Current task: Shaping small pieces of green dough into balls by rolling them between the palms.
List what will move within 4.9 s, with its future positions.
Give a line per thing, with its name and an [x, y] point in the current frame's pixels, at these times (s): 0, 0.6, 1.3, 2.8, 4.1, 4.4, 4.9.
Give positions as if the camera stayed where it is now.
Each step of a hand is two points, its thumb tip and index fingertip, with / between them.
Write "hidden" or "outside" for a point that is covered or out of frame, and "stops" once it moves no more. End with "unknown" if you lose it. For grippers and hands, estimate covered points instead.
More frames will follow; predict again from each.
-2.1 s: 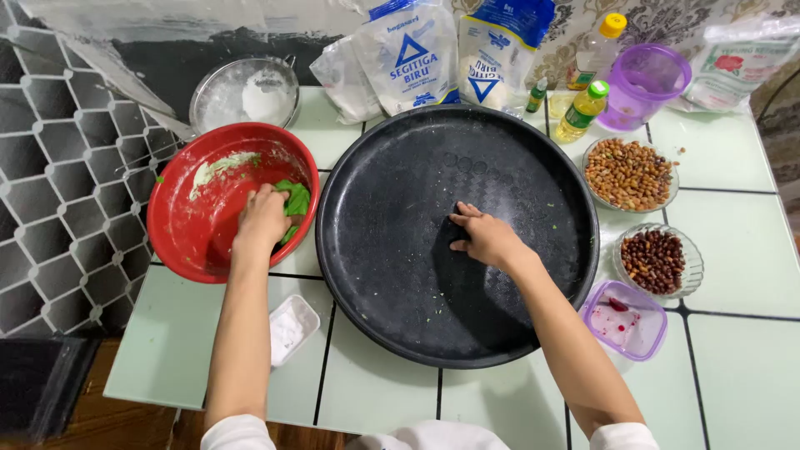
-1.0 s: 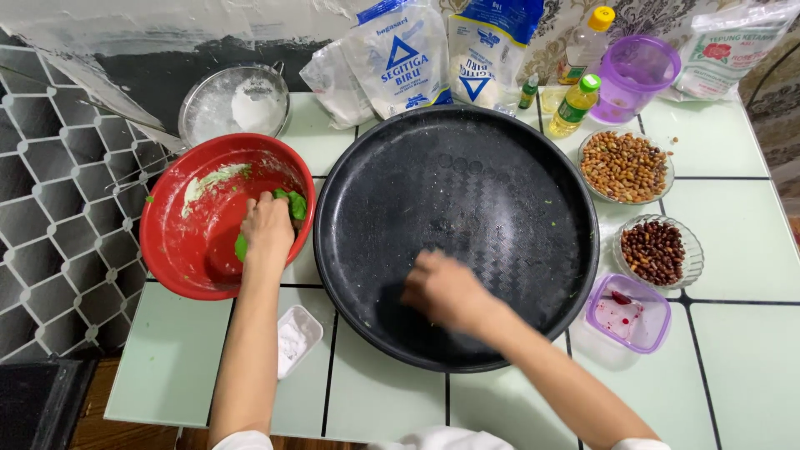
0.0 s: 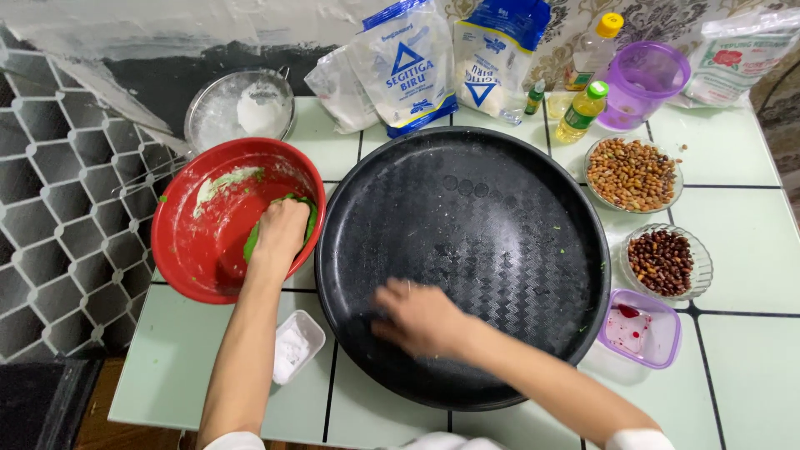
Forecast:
large lump of green dough: [280, 225] [299, 231] [302, 227] [283, 235] stops
small piece of green dough: hidden hidden [289, 184] [445, 245] [473, 217] [472, 232] [444, 204]
left hand: [286, 225]/[297, 221] [286, 222]/[300, 210] [291, 186]/[290, 172] [431, 217]/[438, 166] [439, 248]/[474, 200] [477, 241]/[484, 215] [443, 220]/[442, 189]
right hand: [378, 332]/[383, 305] [313, 226]/[310, 213] [318, 226]/[313, 210] [450, 277]/[465, 220] [464, 233]/[475, 197] [468, 237]/[483, 196] [497, 247]/[488, 181]

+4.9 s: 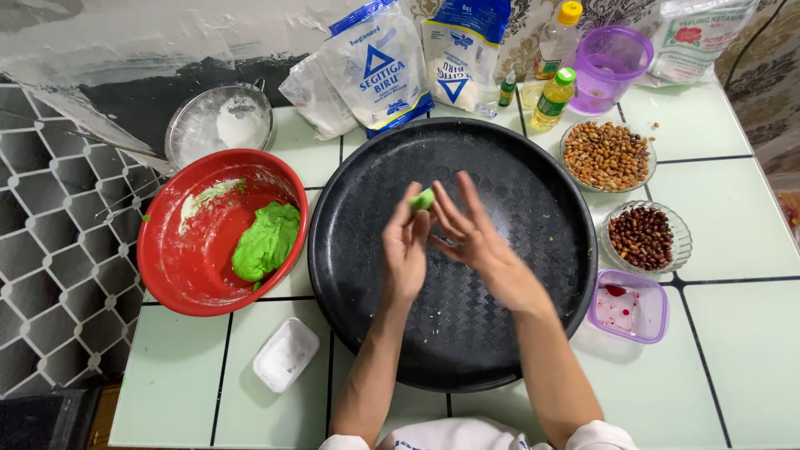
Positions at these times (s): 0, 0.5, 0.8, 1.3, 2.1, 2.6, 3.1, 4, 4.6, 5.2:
small piece of green dough: [422, 200] [457, 224] [450, 236] [456, 210] [458, 231] [458, 233] [447, 219] [457, 215] [452, 224] [432, 215]
left hand: [423, 215]/[420, 186] [455, 233]/[444, 190] [461, 245]/[464, 221] [438, 221]/[451, 204] [467, 242]/[467, 197] [464, 240]/[472, 220] [448, 231]/[449, 205] [440, 230]/[455, 199] [450, 233]/[441, 190] [439, 227]/[431, 187]
right hand: [470, 233]/[459, 172] [449, 233]/[454, 183] [458, 235]/[453, 196] [471, 217]/[472, 179] [446, 238]/[461, 185] [454, 246]/[453, 203] [456, 238]/[451, 189] [486, 216]/[477, 179] [454, 235]/[460, 188] [460, 259]/[467, 177]

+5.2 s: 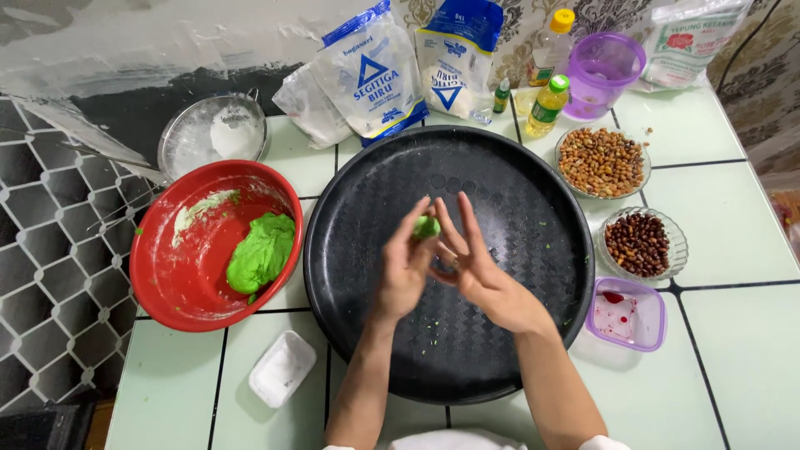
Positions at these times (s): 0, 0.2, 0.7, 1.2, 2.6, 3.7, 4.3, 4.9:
small piece of green dough: [426, 228] [387, 230] [385, 238] [383, 224] hidden hidden [424, 228] [451, 214]
left hand: [434, 239]/[426, 200] [375, 221]/[396, 212] [400, 232]/[417, 230] [394, 228]/[390, 193] [371, 251]/[410, 194] [425, 223]/[438, 183] [378, 226]/[407, 183] [404, 217]/[403, 174]
right hand: [455, 277]/[460, 191] [473, 241]/[467, 198] [483, 221]/[480, 192] [451, 243]/[448, 209] [405, 295]/[409, 228] [426, 298]/[428, 229] [439, 237]/[435, 197] [458, 220]/[465, 178]

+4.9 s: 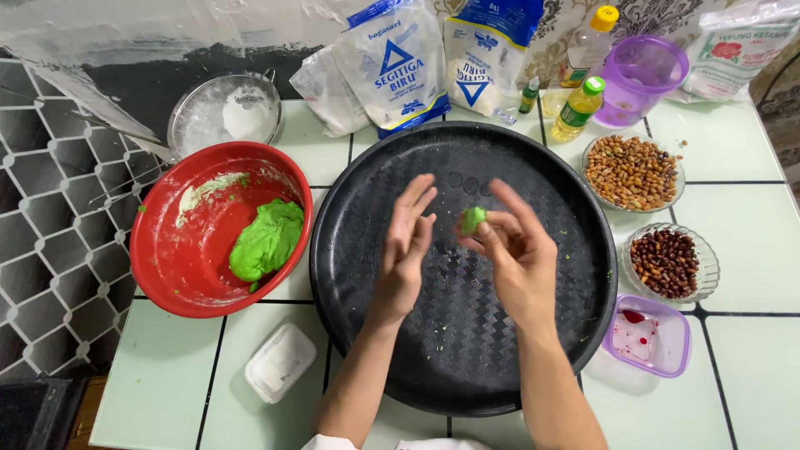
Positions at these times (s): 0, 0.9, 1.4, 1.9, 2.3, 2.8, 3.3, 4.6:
small piece of green dough: [472, 220] [452, 242] [454, 234] [454, 228] [474, 233] [462, 238] [414, 215] [450, 246]
left hand: [423, 220]/[424, 173] [452, 233]/[457, 219] [448, 235]/[456, 215] [464, 241]/[461, 200] [454, 265]/[476, 218] [472, 247]/[478, 224] [414, 212]/[429, 197] [429, 251]/[449, 183]
right hand: [480, 227]/[491, 182] [460, 239]/[458, 202] [458, 244]/[462, 200] [483, 259]/[470, 195] [473, 238]/[474, 189] [459, 252]/[476, 194] [493, 234]/[489, 196] [453, 263]/[462, 201]

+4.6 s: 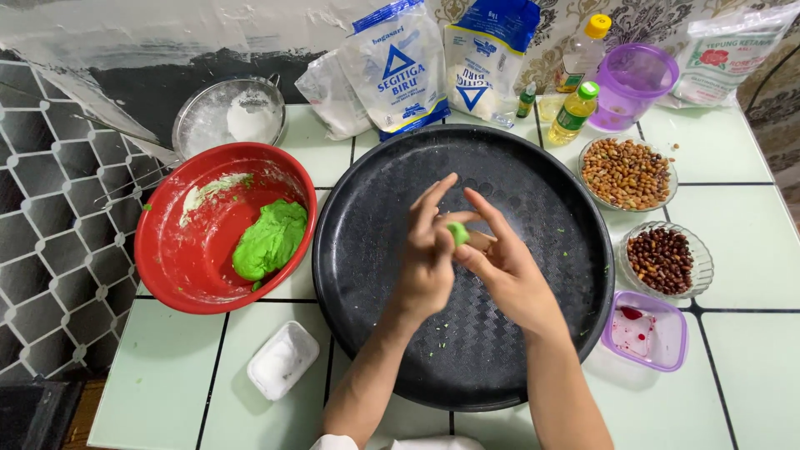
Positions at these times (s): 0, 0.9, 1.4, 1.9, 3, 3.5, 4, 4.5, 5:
small piece of green dough: [456, 234] [456, 231] [437, 209] hidden [432, 339] [411, 307] [419, 316] [469, 249] [408, 231]
left hand: [438, 234]/[456, 173] [430, 208]/[442, 193] [428, 206]/[443, 187] [508, 303]/[501, 232] [408, 245]/[393, 198] [416, 251]/[403, 202] [419, 253]/[408, 204] [455, 267]/[464, 230] [396, 225]/[408, 214]
right hand: [458, 252]/[467, 193] [491, 229]/[480, 185] [536, 221]/[503, 179] [555, 198]/[538, 200] [445, 345]/[434, 340] [426, 316]/[419, 314] [440, 315]/[434, 318] [478, 253]/[483, 210] [468, 249]/[460, 230]

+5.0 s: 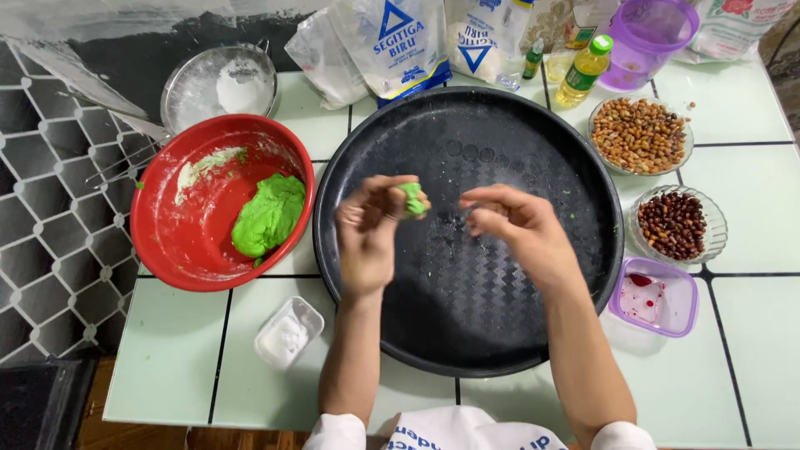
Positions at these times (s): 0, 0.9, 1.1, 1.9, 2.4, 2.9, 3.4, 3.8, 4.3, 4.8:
small piece of green dough: [411, 199] [415, 179] [459, 195] hidden hidden [423, 210] [426, 199] [429, 191] [432, 182] [463, 183]
left hand: [398, 193]/[411, 181] [424, 186]/[422, 158] [457, 201]/[472, 170] [409, 204]/[385, 152] [432, 220]/[415, 163] [418, 160]/[433, 147] [475, 173]/[458, 94] [456, 150]/[446, 91] [417, 173]/[448, 166] [433, 205]/[487, 173]
right hand: [475, 216]/[467, 197] [452, 214]/[447, 202] [455, 198]/[463, 181] [458, 283]/[436, 270] [431, 288]/[424, 288] [507, 271]/[473, 199] [475, 222]/[469, 165] [461, 253]/[463, 168] [538, 180]/[518, 147] [470, 193]/[473, 145]

